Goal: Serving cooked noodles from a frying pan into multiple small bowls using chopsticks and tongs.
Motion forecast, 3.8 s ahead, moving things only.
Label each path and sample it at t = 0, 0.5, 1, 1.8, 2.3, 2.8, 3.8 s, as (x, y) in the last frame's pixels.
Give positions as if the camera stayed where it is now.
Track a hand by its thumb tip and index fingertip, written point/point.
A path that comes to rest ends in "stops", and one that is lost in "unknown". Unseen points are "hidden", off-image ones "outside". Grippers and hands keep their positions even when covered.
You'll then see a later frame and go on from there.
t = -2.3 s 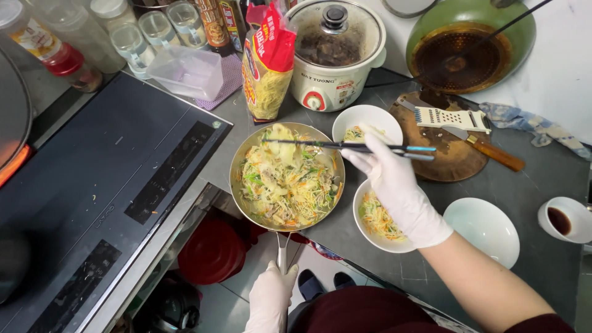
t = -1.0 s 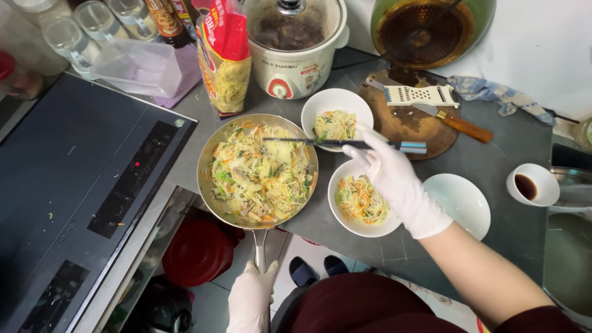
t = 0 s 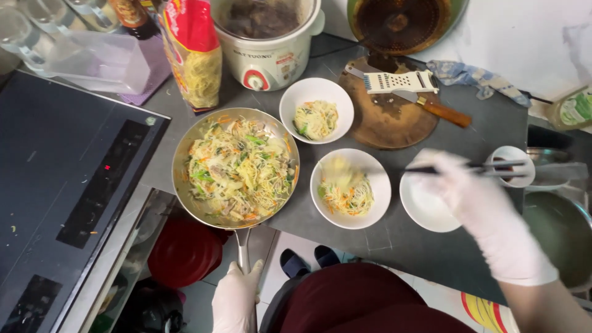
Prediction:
pair of black chopsticks: (439, 169) (404, 175) (410, 157) (412, 172) (426, 179) (471, 158) (465, 124)
white bowl: (350, 189) (350, 189) (350, 189) (348, 187) (348, 189) (346, 192) (336, 183)
left hand: (258, 260)/(247, 280) (256, 260)/(247, 280) (255, 263)/(247, 282) (320, 158)/(305, 151) (337, 190)/(340, 184) (322, 219)/(294, 202) (314, 209)/(319, 201)
right hand: (430, 173)/(423, 151) (390, 165)/(381, 170) (400, 146)/(394, 149) (407, 161)/(398, 161) (420, 172)/(412, 169) (450, 143)/(433, 150) (445, 111)/(427, 114)

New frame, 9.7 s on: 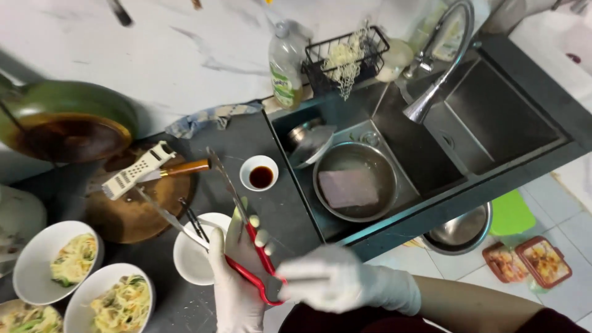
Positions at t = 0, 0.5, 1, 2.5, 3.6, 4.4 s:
red-handled metal tongs: (227, 242) (247, 253) (253, 248) outside outside outside
pink plastic lid: (349, 188) (347, 181) (337, 165) hidden hidden hidden
left hand: (214, 229)/(245, 204) (247, 250)/(259, 229) (253, 244)/(261, 226) outside outside outside
right hand: (301, 280)/(285, 282) (339, 206)/(345, 198) (342, 168)/(347, 176) outside outside outside

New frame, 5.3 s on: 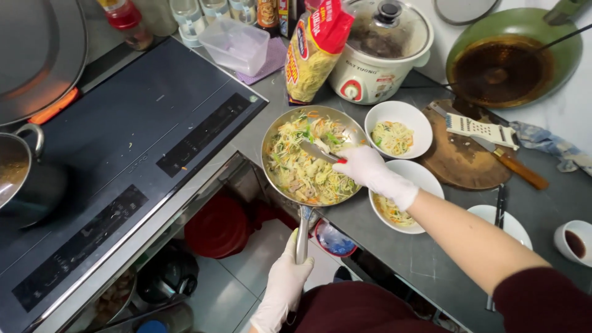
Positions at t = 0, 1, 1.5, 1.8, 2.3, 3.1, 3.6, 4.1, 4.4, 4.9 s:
red-handled metal tongs: (335, 159) (376, 146) (504, 137) (449, 215) (463, 205) (461, 211) (448, 205) (408, 172) (343, 182) (356, 168)
right hand: (334, 167)/(337, 157) (373, 153)/(363, 140) (509, 166)/(486, 160) (448, 226)/(442, 209) (462, 215)/(454, 197) (466, 219)/(468, 221) (462, 214)/(444, 206) (406, 189)/(412, 154) (336, 190)/(362, 176) (356, 180)/(351, 175)

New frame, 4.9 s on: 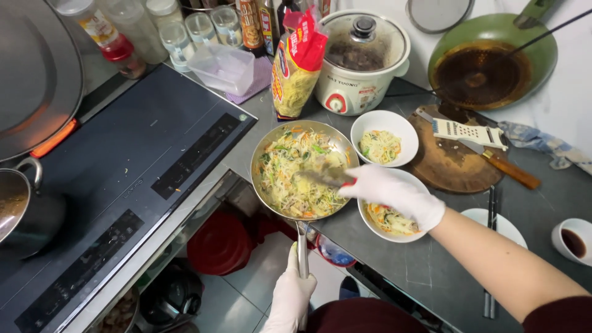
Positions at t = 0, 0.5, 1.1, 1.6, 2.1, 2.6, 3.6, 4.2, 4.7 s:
red-handled metal tongs: (342, 179) (332, 155) (314, 142) (299, 144) (323, 197) (325, 194) (352, 164) (426, 123) (439, 140)
left hand: (307, 279)/(293, 243) (298, 281)/(288, 245) (285, 283)/(282, 244) (281, 281)/(278, 242) (285, 283)/(281, 243) (290, 279)/(282, 241) (294, 276)/(284, 241) stops
right hand: (342, 191)/(339, 186) (334, 166)/(333, 164) (319, 150)/(307, 143) (307, 157)/(296, 152) (319, 209)/(334, 178) (324, 202)/(329, 188) (348, 171)/(350, 153) (417, 134)/(423, 112) (430, 153)/(449, 162)

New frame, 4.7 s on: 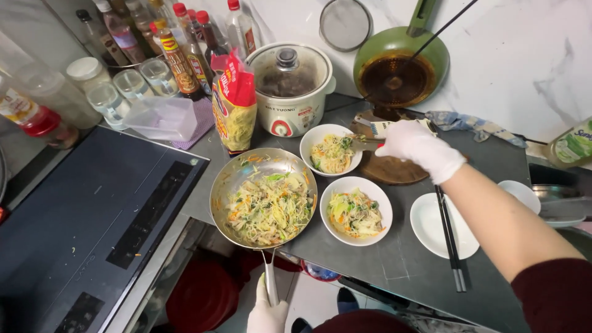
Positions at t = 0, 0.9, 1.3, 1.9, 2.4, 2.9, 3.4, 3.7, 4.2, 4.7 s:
red-handled metal tongs: (377, 142) (311, 182) (310, 214) (301, 226) (304, 208) (311, 194) (292, 209) (290, 200) (290, 210) (300, 185)
right hand: (374, 155)/(392, 159) (311, 195)/(310, 175) (310, 225)/(324, 212) (303, 240)/(313, 220) (312, 213)/(307, 202) (313, 208)/(310, 179) (293, 221)/(301, 188) (293, 208)/(288, 191) (292, 222)/(288, 207) (303, 201)/(290, 186)

